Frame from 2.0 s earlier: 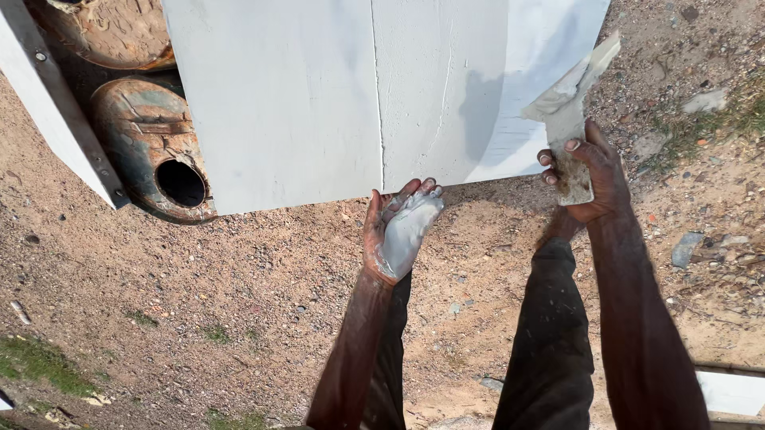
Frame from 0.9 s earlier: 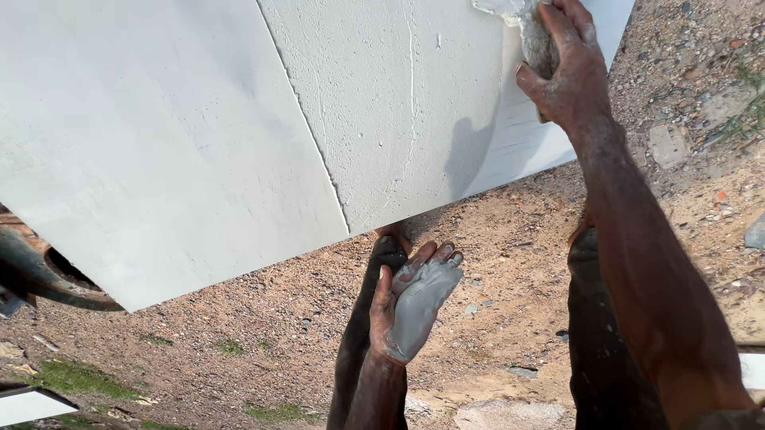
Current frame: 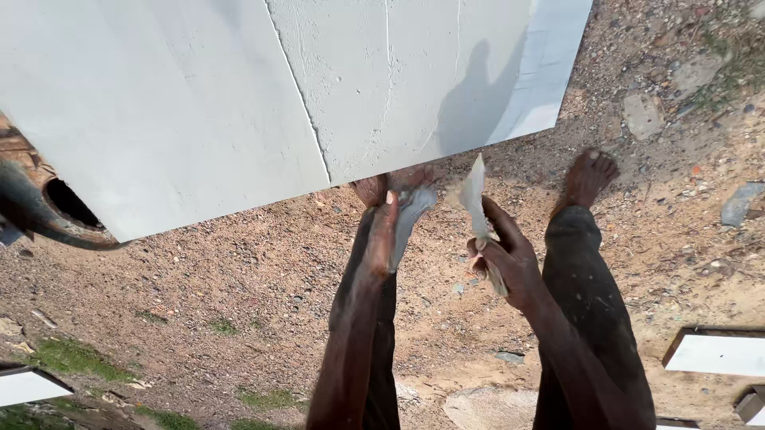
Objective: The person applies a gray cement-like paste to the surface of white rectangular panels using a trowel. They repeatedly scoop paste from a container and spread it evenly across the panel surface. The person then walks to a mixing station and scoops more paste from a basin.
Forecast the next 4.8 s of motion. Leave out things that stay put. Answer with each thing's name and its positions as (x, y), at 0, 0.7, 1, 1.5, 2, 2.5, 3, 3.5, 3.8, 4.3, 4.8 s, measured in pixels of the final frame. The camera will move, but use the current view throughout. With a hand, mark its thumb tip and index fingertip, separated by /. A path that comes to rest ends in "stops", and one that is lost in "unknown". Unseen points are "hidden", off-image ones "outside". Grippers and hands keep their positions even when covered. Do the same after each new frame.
T-shaped putty scraper: (478, 217) outside outside outside (522, 98) (452, 203) (442, 253) outside outside outside (302, 58)
left hand: (387, 190)/(420, 186) (440, 206)/(457, 192) (439, 201)/(452, 192) (441, 189)/(456, 184) (429, 202)/(443, 192) (377, 204)/(393, 196) (323, 196)/(376, 159) (288, 239)/(328, 214) (293, 259)/(331, 237) (295, 262)/(331, 240) (276, 275)/(315, 252)
right hand: (477, 244)/(480, 205) (577, 14)/outside outside outside (503, 133)/(531, 92) (449, 238)/(460, 194) (454, 297)/(448, 247) (312, 37)/outside outside outside (314, 120)/(311, 61)

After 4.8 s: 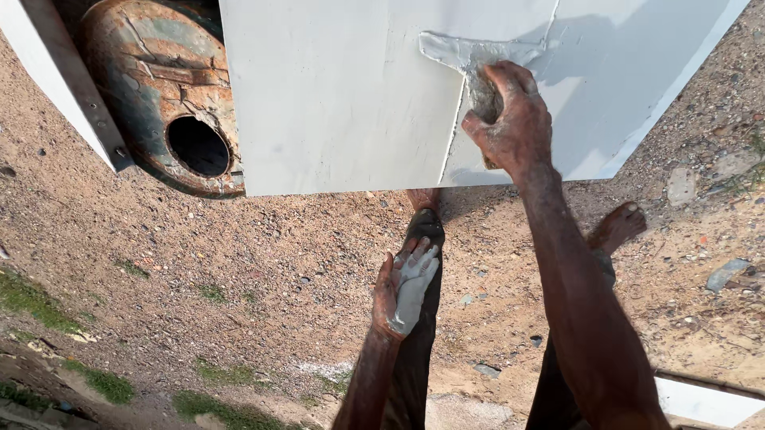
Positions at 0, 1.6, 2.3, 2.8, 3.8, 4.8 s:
T-shaped putty scraper: (483, 69) (721, 209) outside outside (698, 324) (648, 114)
left hand: (386, 256)/(416, 241) (572, 163)/(649, 146) (497, 228)/(540, 219) (362, 250)/(405, 219) (590, 212)/(600, 200) (561, 223)/(552, 213)
right hand: (468, 125)/(489, 73) (762, 237)/(731, 204) (742, 47)/outside outside (746, 350)/(668, 301) (620, 148)/(657, 111)

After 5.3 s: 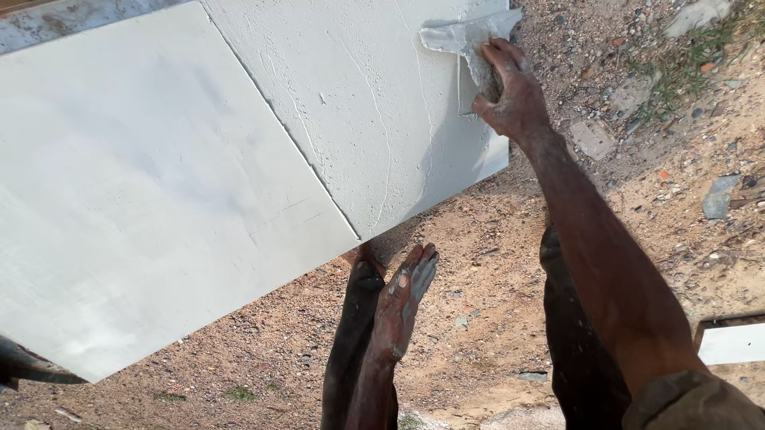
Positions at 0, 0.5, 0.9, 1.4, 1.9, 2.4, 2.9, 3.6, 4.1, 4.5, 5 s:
T-shaped putty scraper: (476, 48) outside outside (475, 44) (484, 75) (471, 65) (481, 170) (472, 145) (471, 89) (488, 75) (483, 177)
left hand: (403, 275)/(419, 249) (410, 269)/(423, 245) (404, 265)/(420, 244) (405, 265)/(421, 242) (414, 264)/(432, 240) (412, 269)/(427, 243) (421, 292)/(431, 262) (423, 282)/(436, 255) (419, 277)/(433, 253) (423, 280)/(437, 254) (421, 284)/(434, 257)
right hand: (474, 104)/(486, 45) (486, 36)/outside (473, 32)/outside (478, 97)/(493, 33) (484, 127)/(502, 66) (473, 116)/(483, 60) (477, 208)/(488, 165) (471, 190)/(481, 142) (470, 139)/(480, 87) (489, 125)/(503, 62) (482, 217)/(486, 176)

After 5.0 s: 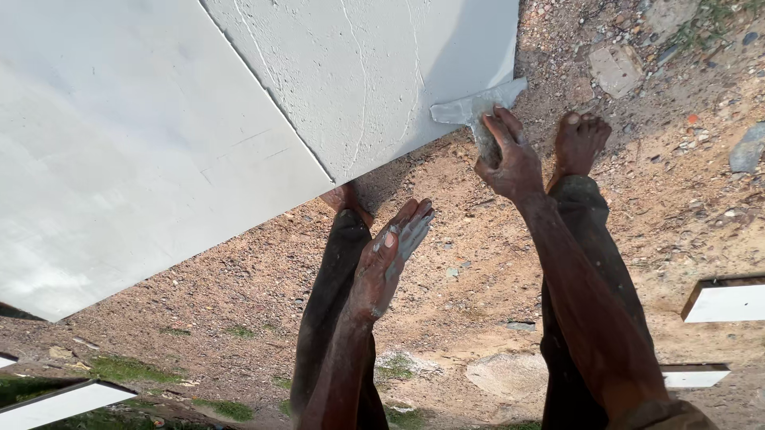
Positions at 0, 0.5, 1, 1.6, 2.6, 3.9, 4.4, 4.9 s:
T-shaped putty scraper: (482, 117) (482, 161) (386, 290) outside (248, 18) (443, 250) outside outside
left hand: (392, 233)/(414, 205) (369, 225)/(393, 206) (331, 237)/(380, 206) (275, 221)/(318, 187) (246, 252)/(296, 213) (236, 246)/(309, 161) (298, 239)/(351, 208) (295, 225)/(348, 196)
right hand: (477, 163)/(486, 115) (485, 206)/(489, 157) (409, 347)/(393, 300) (259, 31)/outside (281, 91)/(258, 12) (466, 301)/(448, 240) outside outside

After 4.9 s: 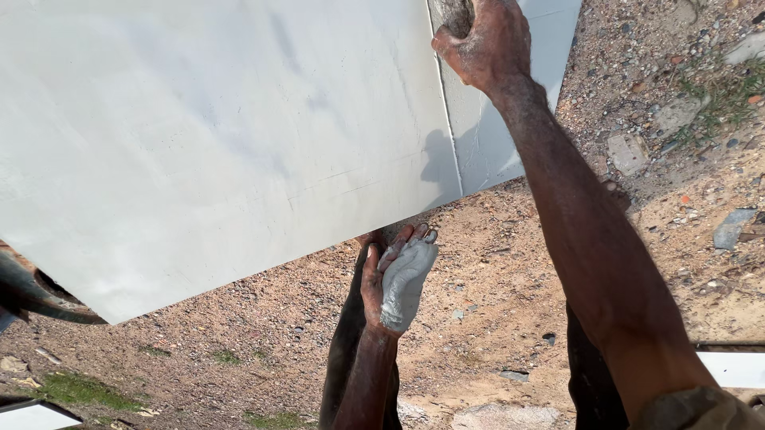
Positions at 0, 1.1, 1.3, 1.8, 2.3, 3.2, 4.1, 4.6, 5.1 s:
T-shaped putty scraper: (452, 12) (617, 313) (676, 325) (552, 222) (554, 8) (534, 52) (736, 409) (740, 339) (633, 148)
left hand: (369, 249)/(412, 228) (435, 226)/(496, 225) (465, 233)/(537, 216) (394, 233)/(488, 180) (401, 260)/(449, 246) (379, 253)/(431, 237) (493, 305)/(602, 292) (413, 339)/(496, 266) (402, 285)/(473, 258)
right hand: (440, 39)/(459, 3) (659, 359)/(589, 304) (678, 383)/(640, 306) (560, 263)/(561, 209) (540, 31)/(552, 30) (526, 97)/(547, 40) outside/(689, 399) (757, 409)/(727, 308) (632, 184)/(633, 138)

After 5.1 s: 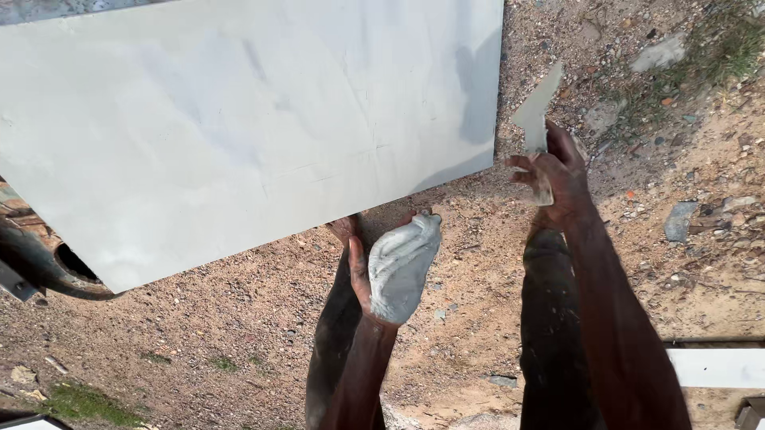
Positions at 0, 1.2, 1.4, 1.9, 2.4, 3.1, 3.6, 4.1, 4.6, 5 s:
T-shaped putty scraper: (537, 129) (469, 57) (468, 198) (740, 348) hidden hidden hidden hidden hidden hidden
left hand: (348, 242)/(409, 221) (347, 234)/(389, 221) (339, 233)/(378, 214) (457, 325)/(565, 271) unknown
right hand: (535, 157)/(539, 122) (465, 83)/(477, 42) (472, 230)/(473, 196) outside/(713, 324) unknown

